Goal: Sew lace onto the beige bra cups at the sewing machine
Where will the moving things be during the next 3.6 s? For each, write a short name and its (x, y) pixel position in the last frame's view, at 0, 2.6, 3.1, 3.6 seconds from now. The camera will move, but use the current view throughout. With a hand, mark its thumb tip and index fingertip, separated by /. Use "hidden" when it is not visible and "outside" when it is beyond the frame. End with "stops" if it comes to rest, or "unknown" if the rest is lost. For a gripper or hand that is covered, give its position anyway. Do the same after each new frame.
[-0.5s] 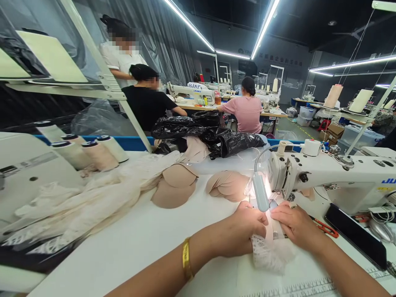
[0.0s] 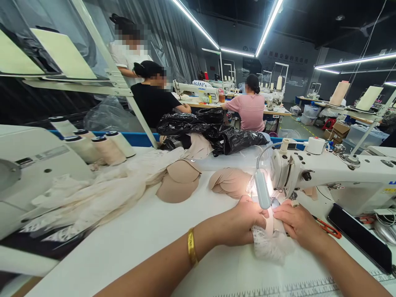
beige bra cup with white lace: (271, 233) (272, 212) stops
left hand: (259, 233)/(259, 242) (265, 215)/(267, 219) unknown
right hand: (282, 219)/(271, 221) (290, 212)/(279, 207) (277, 226)/(268, 220) unknown

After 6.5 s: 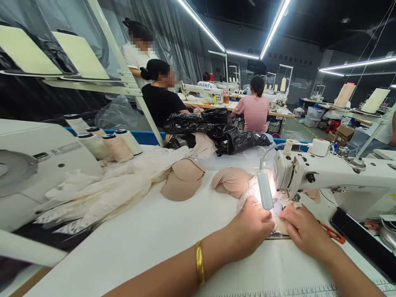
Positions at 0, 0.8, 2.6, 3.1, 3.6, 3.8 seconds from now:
beige bra cup with white lace: (273, 210) (262, 194) (251, 194) (249, 194) (265, 207) (221, 277)
left hand: (264, 224)/(263, 231) (266, 210)/(265, 217) (267, 218)/(272, 220) (271, 212)/(273, 215) (257, 253)/(256, 256) (221, 259)/(223, 250)
right hand: (291, 221)/(280, 222) (287, 219)/(277, 220) (285, 215)/(277, 216) (285, 216)/(280, 219) (277, 233)/(266, 220) (267, 247)/(253, 239)

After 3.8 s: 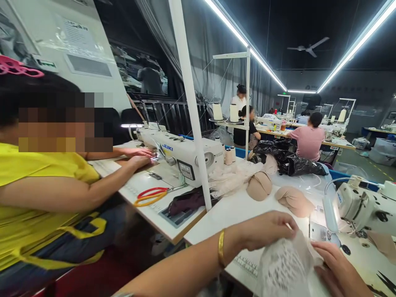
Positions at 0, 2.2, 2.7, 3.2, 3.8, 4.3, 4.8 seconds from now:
beige bra cup with white lace: (286, 264) (173, 197) stops
sheer white lace piece: hidden (224, 176) (245, 199) (287, 245) (291, 290) (312, 256) (300, 281)
orange thread snips: (386, 283) (386, 283) (386, 283) outside (341, 277) outside outside
left hand: (297, 241)/(296, 238) (248, 179)/(244, 176) unknown

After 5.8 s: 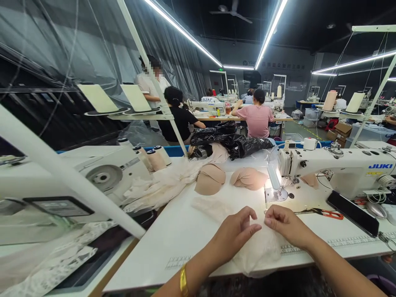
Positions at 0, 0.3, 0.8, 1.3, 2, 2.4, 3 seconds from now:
sheer white lace piece: (261, 246) (259, 239) (258, 236) (266, 240) (268, 238) (259, 203) (273, 207)
beige bra cup: (251, 177) (251, 177) (248, 179) (258, 216) (267, 233) (260, 209) (273, 204)
left hand: (258, 225)/(253, 226) (255, 209)/(248, 215) (230, 177)/(233, 176) (242, 207)/(238, 212) (263, 251)/(264, 230) (255, 220)/(250, 220) (270, 214)/(265, 217)
right hand: (263, 223)/(267, 226) (266, 212)/(272, 217) (268, 208)/(269, 211) (276, 200)/(272, 207) (272, 231)/(269, 223) (271, 211)/(271, 216) (285, 208)/(274, 211)

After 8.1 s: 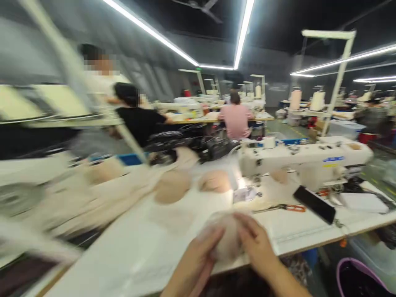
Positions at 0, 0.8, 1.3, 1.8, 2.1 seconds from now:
sheer white lace piece: (225, 235) (225, 240) (227, 237) (233, 253) (238, 243)
beige bra cup: (226, 235) (228, 235) (229, 234) (236, 244) (241, 222)
right hand: (237, 229)/(231, 219) (239, 227)/(257, 203) (232, 237)/(256, 205) (243, 229)/(236, 224) (248, 205)/(246, 216)

